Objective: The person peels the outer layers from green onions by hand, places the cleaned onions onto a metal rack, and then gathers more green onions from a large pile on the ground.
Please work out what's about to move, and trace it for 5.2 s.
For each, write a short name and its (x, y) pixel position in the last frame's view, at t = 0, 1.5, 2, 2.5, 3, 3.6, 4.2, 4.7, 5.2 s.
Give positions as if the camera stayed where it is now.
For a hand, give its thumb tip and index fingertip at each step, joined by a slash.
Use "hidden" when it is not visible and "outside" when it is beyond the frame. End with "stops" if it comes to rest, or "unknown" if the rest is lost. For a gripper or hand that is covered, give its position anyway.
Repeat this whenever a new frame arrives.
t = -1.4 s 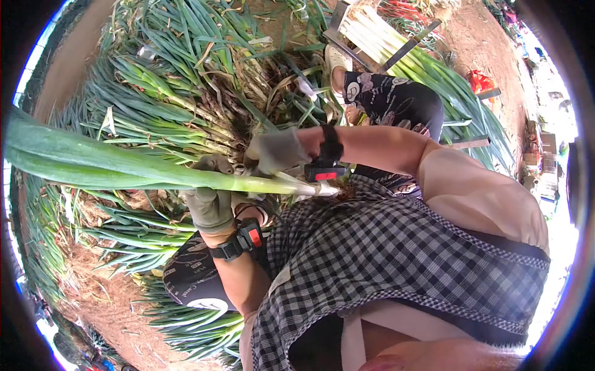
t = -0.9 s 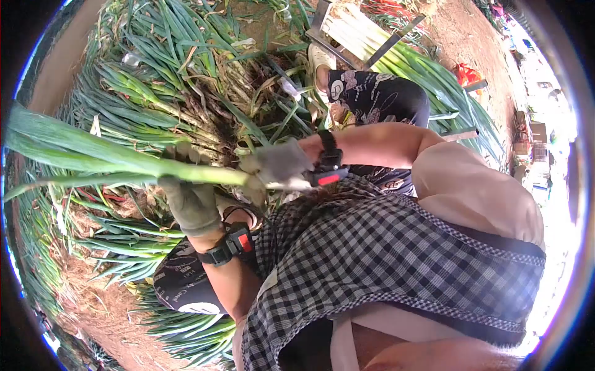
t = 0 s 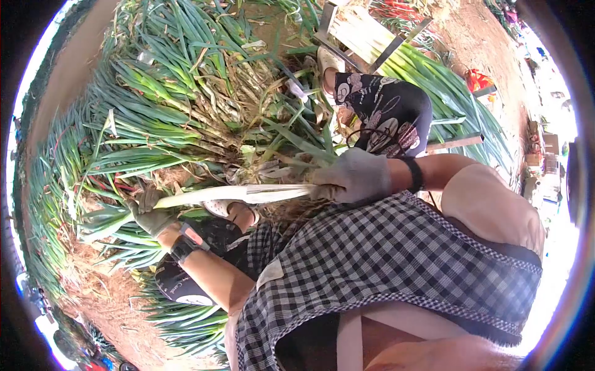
green onion with fanned leaves: (172, 200) (82, 207) (95, 187) (142, 142) (124, 171) (113, 182) (123, 177) (129, 168) (129, 181)
green onion with thick pale-green stalk: (172, 96) (146, 96) (125, 115) (168, 131) (148, 154) (123, 157) (140, 157) (157, 151) (150, 157)
left hand: (126, 197)/(139, 207) (84, 205)/(92, 195) (104, 155)/(107, 149) (179, 133)/(176, 127) (151, 153)/(152, 145) (161, 177)/(155, 155) (160, 180)/(162, 150) (162, 162)/(164, 142) (169, 177)/(168, 151)
right hand: (316, 195)/(319, 187) (162, 116)/(170, 109) (190, 165)/(197, 148) (200, 156)/(204, 135) (298, 146)/(300, 131) (196, 175)/(205, 178) (212, 182)/(225, 185) (224, 159)/(239, 159) (242, 183)/(243, 181)

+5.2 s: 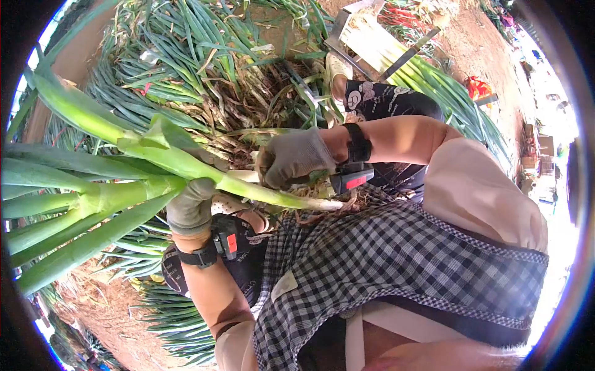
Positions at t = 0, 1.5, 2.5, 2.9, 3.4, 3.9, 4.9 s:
green onion with fanned leaves: (153, 188) (128, 185) (105, 224) (127, 210) (128, 204) (129, 216) (107, 226)
green onion with thick pale-green stalk: (181, 162) (144, 162) (126, 186) (137, 176) (137, 173) (136, 183) (115, 222)
left hand: (205, 185)/(196, 156) (154, 152)/(136, 146) (108, 193)/(99, 178) (141, 167)/(138, 157) (148, 166)/(132, 154) (152, 179)/(138, 163) (93, 233)/(90, 219)
right hand: (273, 190)/(273, 188) (228, 162)/(231, 147) (218, 123)/(216, 108) (195, 114)/(212, 119) (207, 158)/(208, 144) (216, 150)/(219, 144) (285, 170)/(278, 169)

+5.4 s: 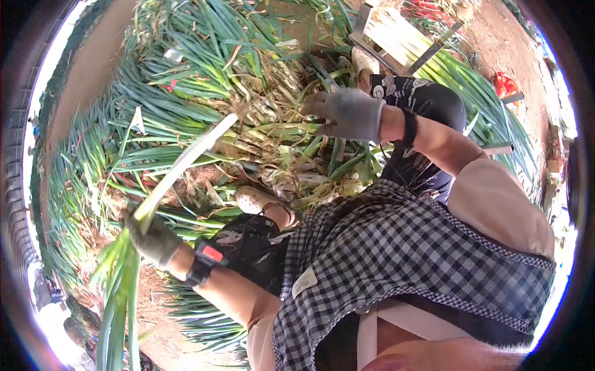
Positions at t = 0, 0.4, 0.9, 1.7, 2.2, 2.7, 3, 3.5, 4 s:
green onion with fanned leaves: (136, 237) (134, 212) (144, 204) (140, 193) (225, 88) (247, 38) (172, 14) (292, 18) hidden
green onion with thick pale-green stalk: (141, 218) (141, 185) (155, 212) (150, 178) (230, 69) (263, 39) (269, 29) (305, 23) outside
left hand: (126, 220)/(124, 208) (133, 189)/(122, 176) (133, 212)/(130, 198) (128, 176)/(124, 166) (261, 69)/(268, 62) outside unknown
right hand: (319, 128)/(312, 111) (285, 135)/(283, 126) (284, 116)/(257, 117) (335, 157)/(320, 153) (245, 39)/(224, 56) (230, 66)/(235, 75) (242, 38)/(249, 47) (301, 96)/(246, 41) outside

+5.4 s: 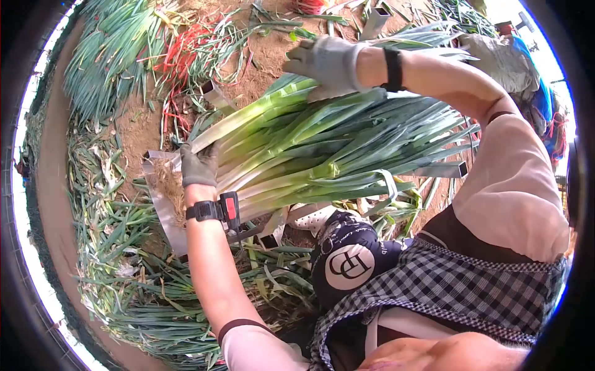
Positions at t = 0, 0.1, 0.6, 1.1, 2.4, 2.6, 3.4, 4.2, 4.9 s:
green onion with fanned leaves: (270, 104) (265, 107) (262, 118) (266, 124) hidden hidden hidden hidden hidden
green onion with thick pale-green stalk: (270, 96) (265, 99) (261, 111) (262, 117) hidden hidden hidden hidden hidden
left hand: (187, 140)/(199, 131) (187, 140)/(198, 132) (192, 143)/(205, 151) (198, 202)/(216, 201) unknown
right hand: (316, 94)/(291, 66) (297, 103)/(280, 77) (285, 107)/(280, 94) (289, 104)/(286, 95) unknown

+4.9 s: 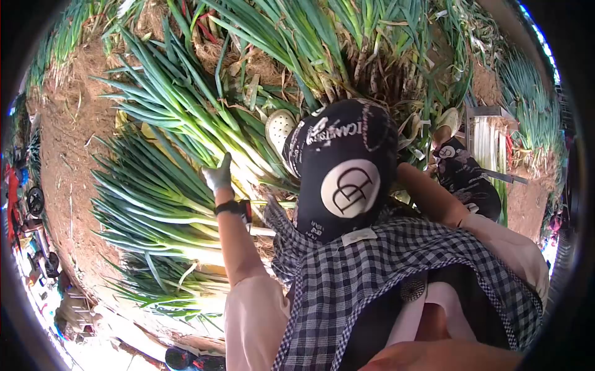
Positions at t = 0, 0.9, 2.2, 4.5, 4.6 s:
bunch of peeled green onions: (205, 134) (208, 133) (148, 194) hidden (555, 244)
left hand: (230, 155)/(204, 165) (232, 149)/(213, 157) (186, 243)/(177, 230) unknown
right hand: (356, 165)/(357, 143) (345, 166)/(348, 146) (354, 114)/(354, 103) unknown

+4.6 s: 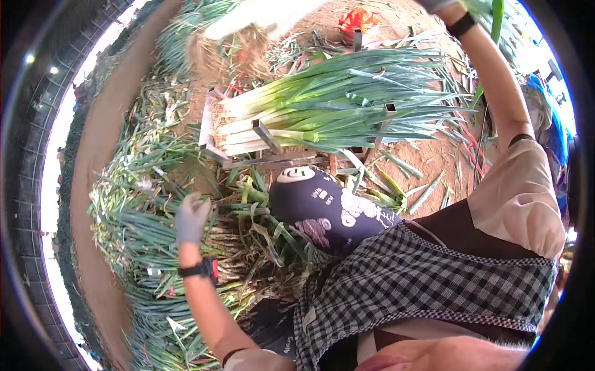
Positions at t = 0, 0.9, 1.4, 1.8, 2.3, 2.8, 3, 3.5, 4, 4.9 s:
bunch of peeled green onions: (297, 7) (280, 88) (278, 88) (284, 87) (285, 86) (286, 87) (282, 86) (279, 89) (281, 89) (287, 90)
left hand: (206, 202)/(199, 194) (253, 112)/(245, 108) (251, 116)/(246, 112) (252, 114)/(248, 110) (253, 115)/(249, 114) (252, 115)/(248, 113) (252, 116)/(248, 115) (252, 116)/(249, 117) (259, 109)/(251, 102) (260, 110)/(253, 103)
right hand: outside (290, 96)/(295, 90) (291, 93)/(286, 86) (305, 84)/(305, 83) (306, 90)/(305, 88) (292, 92)/(297, 89) (291, 97)/(291, 88) (281, 98)/(296, 91) (293, 101)/(290, 100) (293, 107)/(284, 94)

